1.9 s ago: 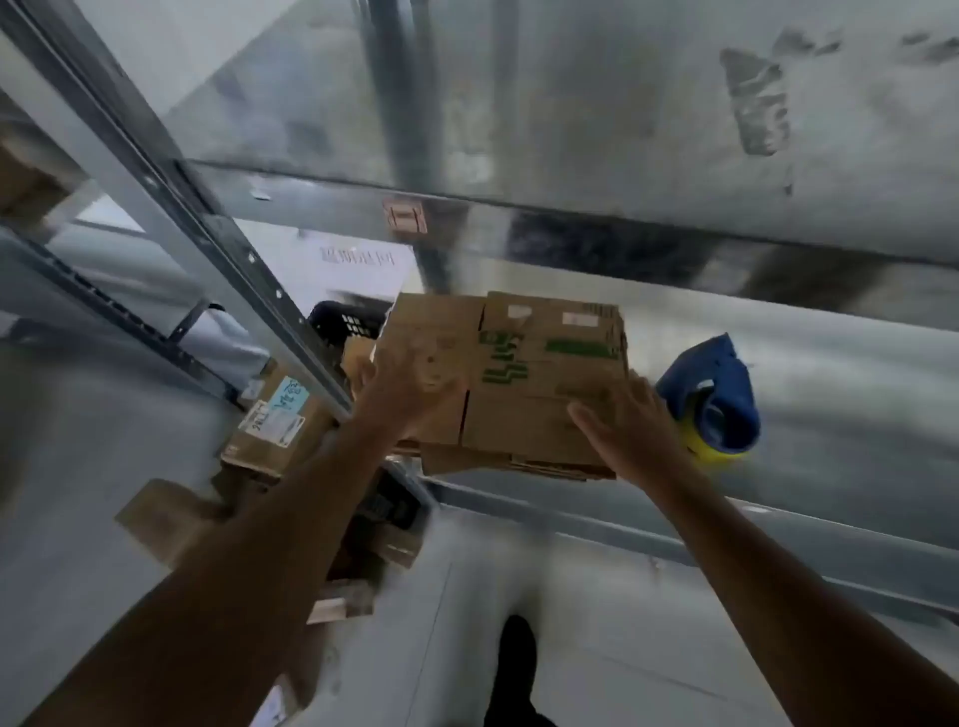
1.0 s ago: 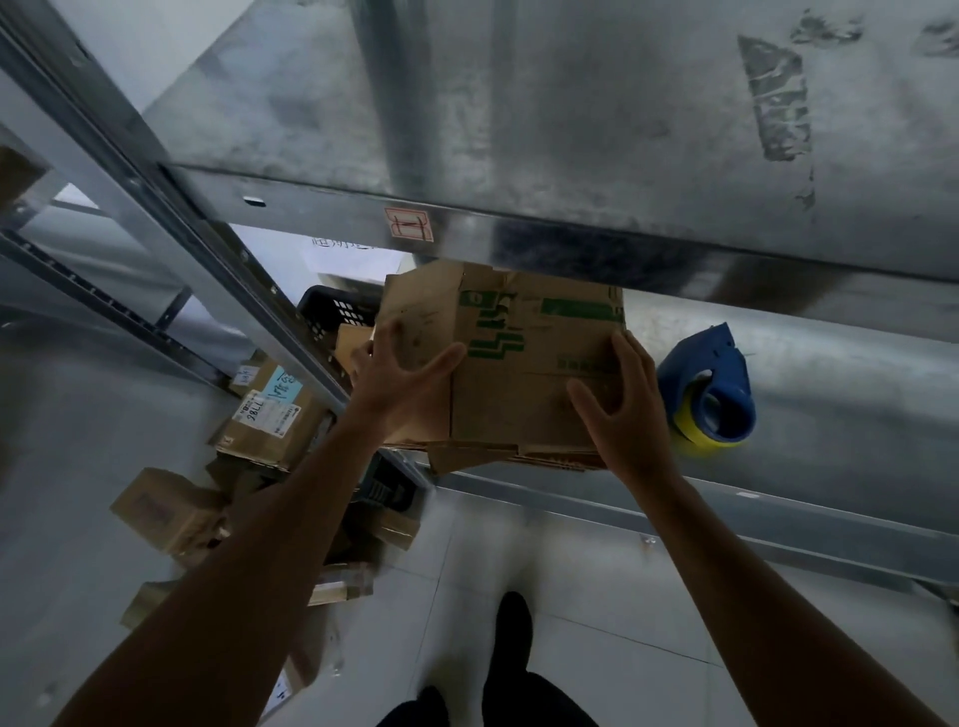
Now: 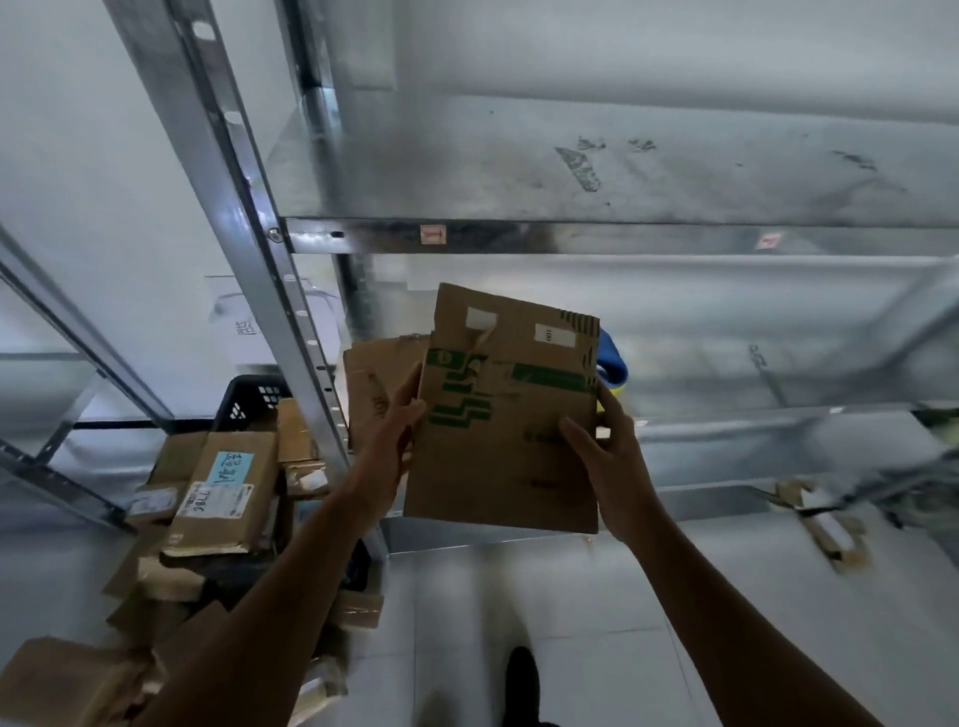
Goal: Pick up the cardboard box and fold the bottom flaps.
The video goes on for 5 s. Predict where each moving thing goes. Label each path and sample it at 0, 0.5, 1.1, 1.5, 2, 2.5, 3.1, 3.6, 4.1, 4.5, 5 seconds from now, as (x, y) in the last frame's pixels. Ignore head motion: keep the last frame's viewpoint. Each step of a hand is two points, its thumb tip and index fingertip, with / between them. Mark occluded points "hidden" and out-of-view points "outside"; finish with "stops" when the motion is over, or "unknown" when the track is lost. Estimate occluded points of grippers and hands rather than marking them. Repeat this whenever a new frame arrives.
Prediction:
brown cardboard box with green print: (503, 409) (647, 465) (841, 490) (814, 413) (779, 368) (764, 349) (749, 356) (730, 366) (735, 367) (729, 368) (715, 368)
left hand: (426, 405)/(428, 370) (569, 452)/(573, 392) (812, 415)/(755, 423) (742, 377)/(719, 361) (724, 352)/(687, 301) (719, 349)/(683, 298) (726, 365)/(686, 330) (709, 370)/(663, 334) (701, 370)/(680, 313) (721, 375)/(691, 353) (650, 358)/(633, 345)
right hand: (559, 417)/(583, 375) (711, 469)/(724, 419) (934, 464)/(877, 450) (902, 397)/(924, 362) (842, 356)/(867, 322) (815, 340)/(821, 308) (791, 352)/(803, 319) (761, 377)/(778, 339) (767, 363)/(790, 325) (748, 362)/(741, 334) (729, 368)/(711, 345)

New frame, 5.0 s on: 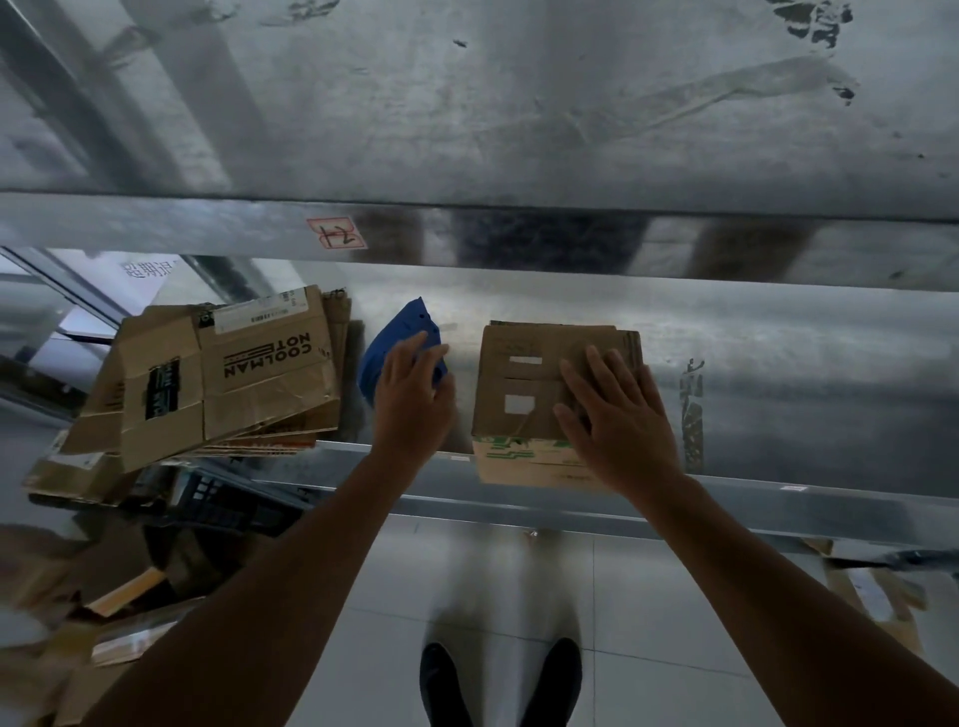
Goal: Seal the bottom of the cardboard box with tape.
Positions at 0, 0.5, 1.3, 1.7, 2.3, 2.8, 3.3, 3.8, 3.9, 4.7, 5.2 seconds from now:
brown cardboard box with green print: (551, 402) (552, 400) (549, 399) (552, 404) (555, 411) (550, 416) (560, 404) (566, 395) (566, 389) (559, 391) (557, 394)
blue tape dispenser with yellow roll: (402, 354) (421, 361) (414, 361) (486, 336) (520, 354) (523, 370) (516, 397) (513, 395) (516, 404) (505, 409) (516, 402)
left hand: (452, 374)/(442, 350) (411, 386)/(396, 327) (397, 359)/(396, 314) (462, 335)/(475, 285) (518, 340)/(513, 301) (532, 368)/(506, 325) (514, 353)/(509, 353) (510, 335)/(489, 359) (513, 359)/(483, 368) (515, 419)/(486, 387) (519, 417)/(479, 394)
right hand: (561, 407)/(568, 362) (560, 405)/(569, 363) (559, 405)/(569, 362) (592, 376)/(573, 362) (601, 371)/(579, 349) (607, 370)/(580, 358) (585, 378)/(564, 361) (568, 408)/(561, 399) (571, 410)/(570, 408) (570, 411)/(574, 414) (580, 402)/(576, 404)

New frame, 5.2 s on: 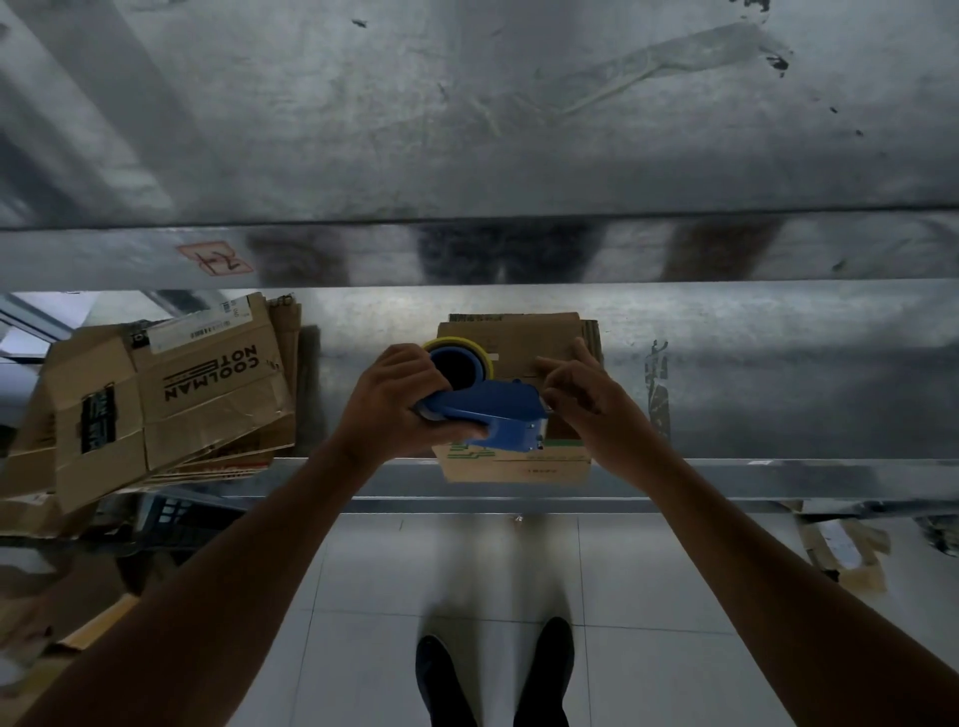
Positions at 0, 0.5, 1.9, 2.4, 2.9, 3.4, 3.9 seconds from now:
blue tape dispenser with yellow roll: (479, 402) (461, 392) (403, 348) (417, 353) stops
left hand: (479, 421)/(437, 400) (464, 404)/(413, 391) (435, 326)/(374, 338) (442, 325)/(385, 337) (443, 321)/(387, 347) stops
right hand: (542, 399)/(538, 401) (559, 367)/(557, 381) (593, 356)/(591, 368) (596, 353)/(593, 372) (598, 359)/(602, 360) (600, 364)/(589, 345) (600, 359)/(610, 319)

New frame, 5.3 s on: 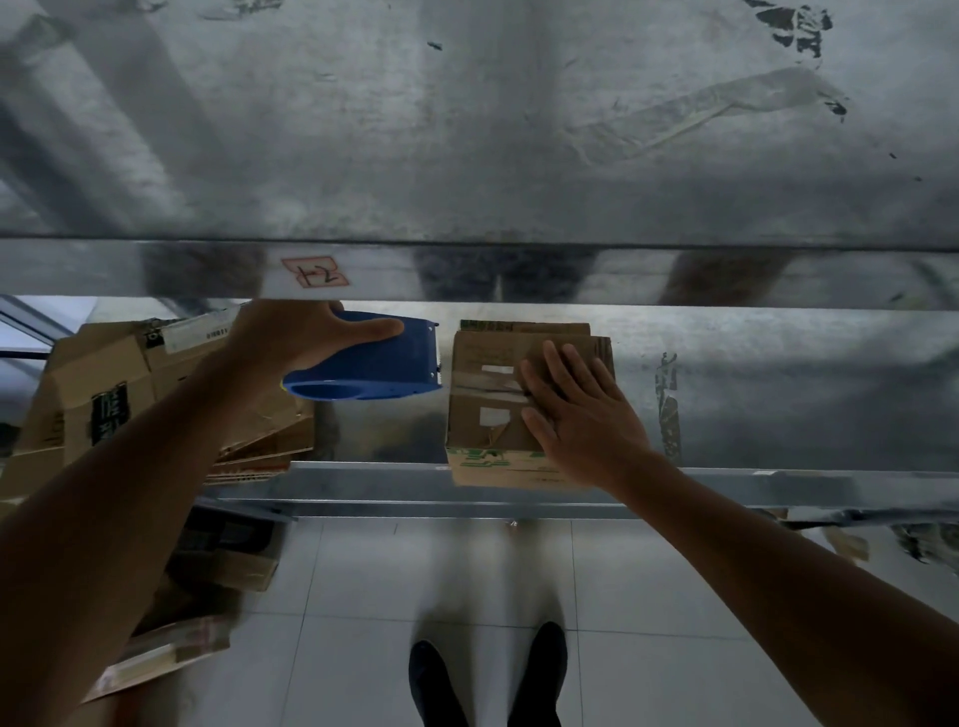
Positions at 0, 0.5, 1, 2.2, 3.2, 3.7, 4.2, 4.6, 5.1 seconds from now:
brown cardboard box with green print: (524, 403) (525, 405) (526, 408) (529, 403) (534, 410) (537, 418) (524, 420) (514, 387) (508, 378)
blue tape dispenser with yellow roll: (369, 358) (358, 373) (373, 375) (382, 377) (366, 389) (380, 378) (373, 383) (361, 389) (369, 403)
left hand: (399, 324)/(338, 336) (383, 357)/(331, 355) (402, 358)/(347, 350) (411, 367)/(351, 365) (379, 377)/(328, 390) (394, 370)/(342, 378) (381, 377)/(334, 380) (366, 383)/(323, 381) (363, 401)/(327, 392)
right hand: (530, 406)/(528, 356) (530, 407)/(531, 355) (525, 415)/(506, 369) (443, 454)/(470, 377) (465, 426)/(502, 363) (502, 436)/(526, 377) (513, 431)/(567, 376) (529, 383)/(534, 331) (505, 439)/(509, 369)

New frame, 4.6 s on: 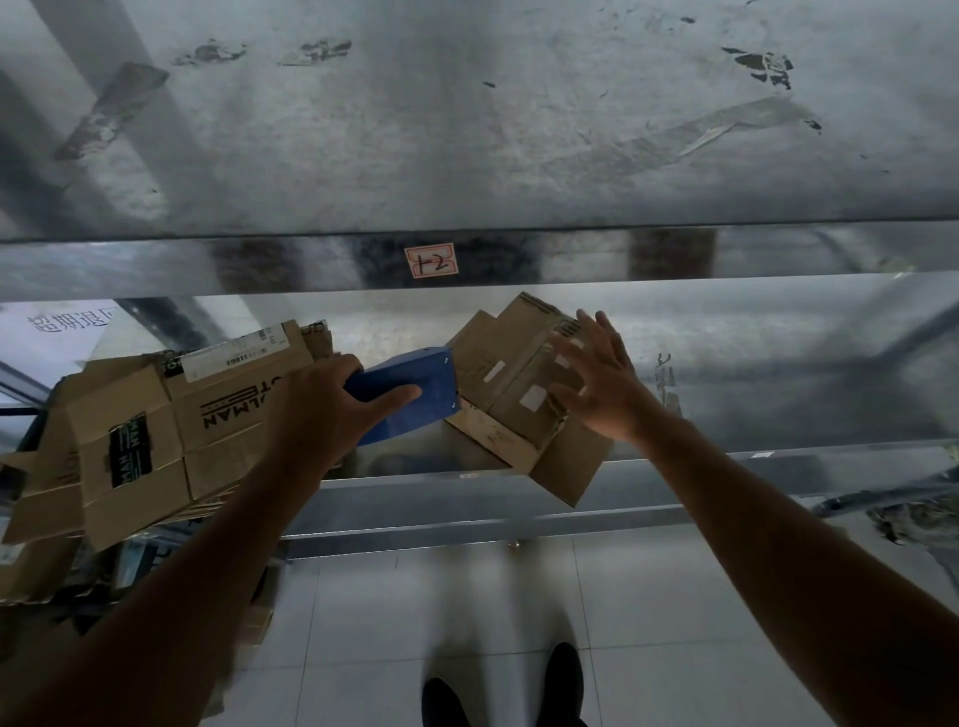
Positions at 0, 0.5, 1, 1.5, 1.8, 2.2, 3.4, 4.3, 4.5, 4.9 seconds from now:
brown cardboard box with green print: (532, 390) (528, 380) (536, 372) stops
blue tape dispenser with yellow roll: (402, 394) (411, 406) (452, 386) (459, 397) (455, 404) (447, 402) stops
left hand: (411, 386)/(361, 390) (409, 402)/(367, 400) (455, 388)/(413, 376) (457, 408)/(418, 390) (455, 415)/(419, 398) (447, 428)/(429, 395) (438, 439)/(438, 394) (441, 446)/(442, 404) stops
right hand: (548, 384)/(548, 336) (532, 436)/(529, 372) (555, 398)/(536, 373) (526, 396)/(510, 371) (518, 404)/(511, 399) (508, 401)/(491, 376) (503, 426)/(503, 420) (499, 410)/(486, 404) (501, 406)/(485, 402) (497, 404)/(488, 396)

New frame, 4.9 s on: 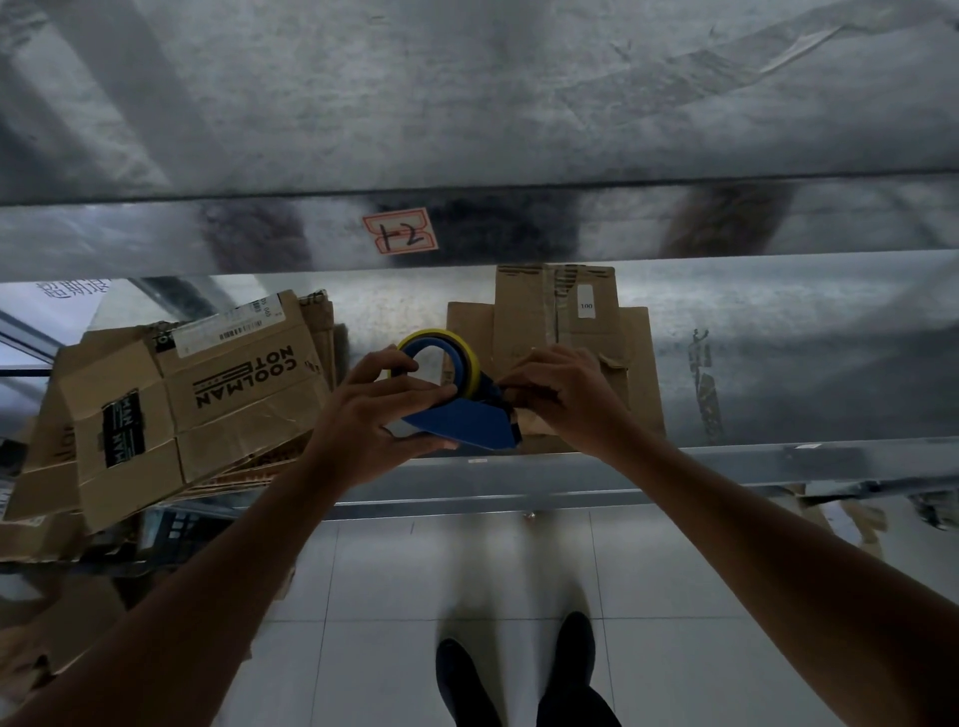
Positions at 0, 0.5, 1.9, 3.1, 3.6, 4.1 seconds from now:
blue tape dispenser with yellow roll: (454, 393) (459, 395) (471, 363) (467, 352) (473, 340) (484, 374)
left hand: (444, 436)/(442, 386) (446, 439)/(446, 387) (445, 398)/(447, 351) (452, 395)/(449, 348) (460, 373)/(449, 332) (483, 383)/(452, 351)
right hand: (508, 389)/(498, 380) (515, 400)/(503, 388) (529, 374)/(521, 348) (534, 362)/(542, 371) (542, 345)/(554, 341) (558, 349)/(565, 352)

